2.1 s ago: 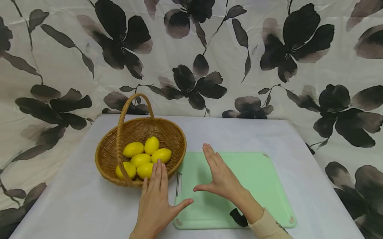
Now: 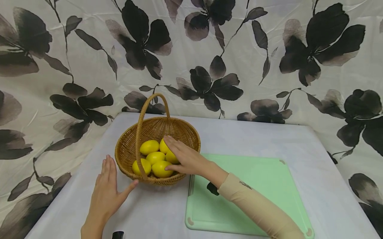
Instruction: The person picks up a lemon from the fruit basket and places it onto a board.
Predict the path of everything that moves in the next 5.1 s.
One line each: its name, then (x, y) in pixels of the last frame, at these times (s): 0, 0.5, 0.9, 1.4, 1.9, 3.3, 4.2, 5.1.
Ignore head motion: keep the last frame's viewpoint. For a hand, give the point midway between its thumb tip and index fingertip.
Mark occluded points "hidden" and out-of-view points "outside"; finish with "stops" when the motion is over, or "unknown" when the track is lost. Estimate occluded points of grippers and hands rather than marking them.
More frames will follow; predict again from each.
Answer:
yellow lemon: (162, 169) (162, 169) (161, 170) (160, 174) (160, 175) (179, 149) (205, 141) (219, 151)
right hand: (160, 153) (156, 157) (158, 167) (156, 170) (156, 170) (173, 148) (200, 142) (213, 151)

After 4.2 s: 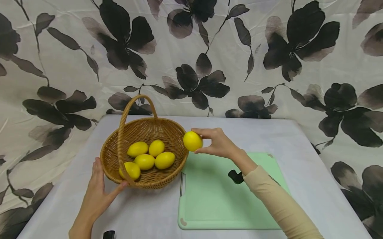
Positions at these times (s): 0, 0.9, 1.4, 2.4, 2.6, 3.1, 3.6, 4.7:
yellow lemon: (193, 141) (208, 150) (207, 161) (200, 163) (204, 167) (204, 172) stops
right hand: (188, 142) (202, 150) (200, 161) (200, 163) (200, 164) (198, 163) (195, 158) (175, 146)

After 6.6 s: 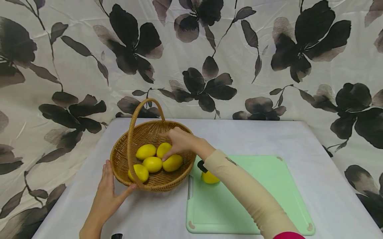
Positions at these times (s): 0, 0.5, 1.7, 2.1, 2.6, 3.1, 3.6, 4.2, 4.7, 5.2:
yellow lemon: (138, 174) (138, 174) (138, 174) (137, 173) (135, 174) (135, 164) (143, 155) (158, 148) (169, 145) (181, 142)
right hand: (154, 146) (150, 141) (135, 161) (138, 174) (133, 176) (133, 168) (139, 158) (153, 151) (163, 146) (175, 143)

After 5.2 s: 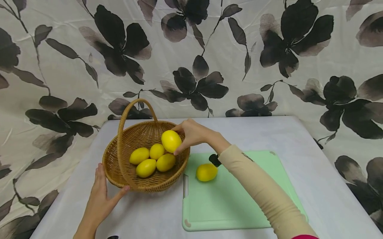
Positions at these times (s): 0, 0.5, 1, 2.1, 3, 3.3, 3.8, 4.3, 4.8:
yellow lemon: (172, 141) (188, 138) (213, 143) (232, 164) (230, 165) (221, 169) stops
right hand: (166, 143) (183, 141) (207, 145) (224, 167) (224, 165) (223, 160) (217, 152) (209, 147) (200, 147)

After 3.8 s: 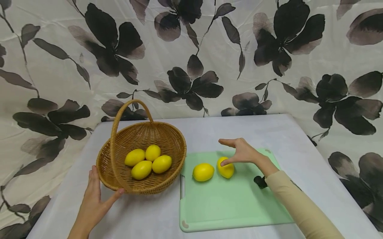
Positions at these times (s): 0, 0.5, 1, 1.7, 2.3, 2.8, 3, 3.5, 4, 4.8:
right hand: (213, 152) (205, 147) (196, 147) (180, 145) (167, 144) (156, 142) (150, 141) (137, 142) (128, 142) (139, 151)

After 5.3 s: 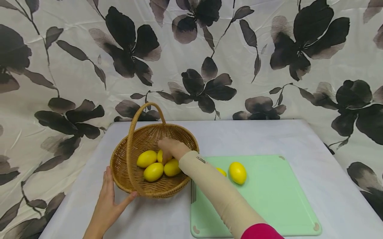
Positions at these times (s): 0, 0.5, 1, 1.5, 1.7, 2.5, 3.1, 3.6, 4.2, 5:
yellow lemon: (162, 156) (162, 152) (163, 149) (174, 149) (178, 150) (195, 143) (208, 139) (226, 143) (251, 148) (264, 166)
right hand: (157, 157) (156, 152) (157, 149) (165, 147) (169, 147) (185, 143) (198, 139) (215, 142) (240, 147) (255, 163)

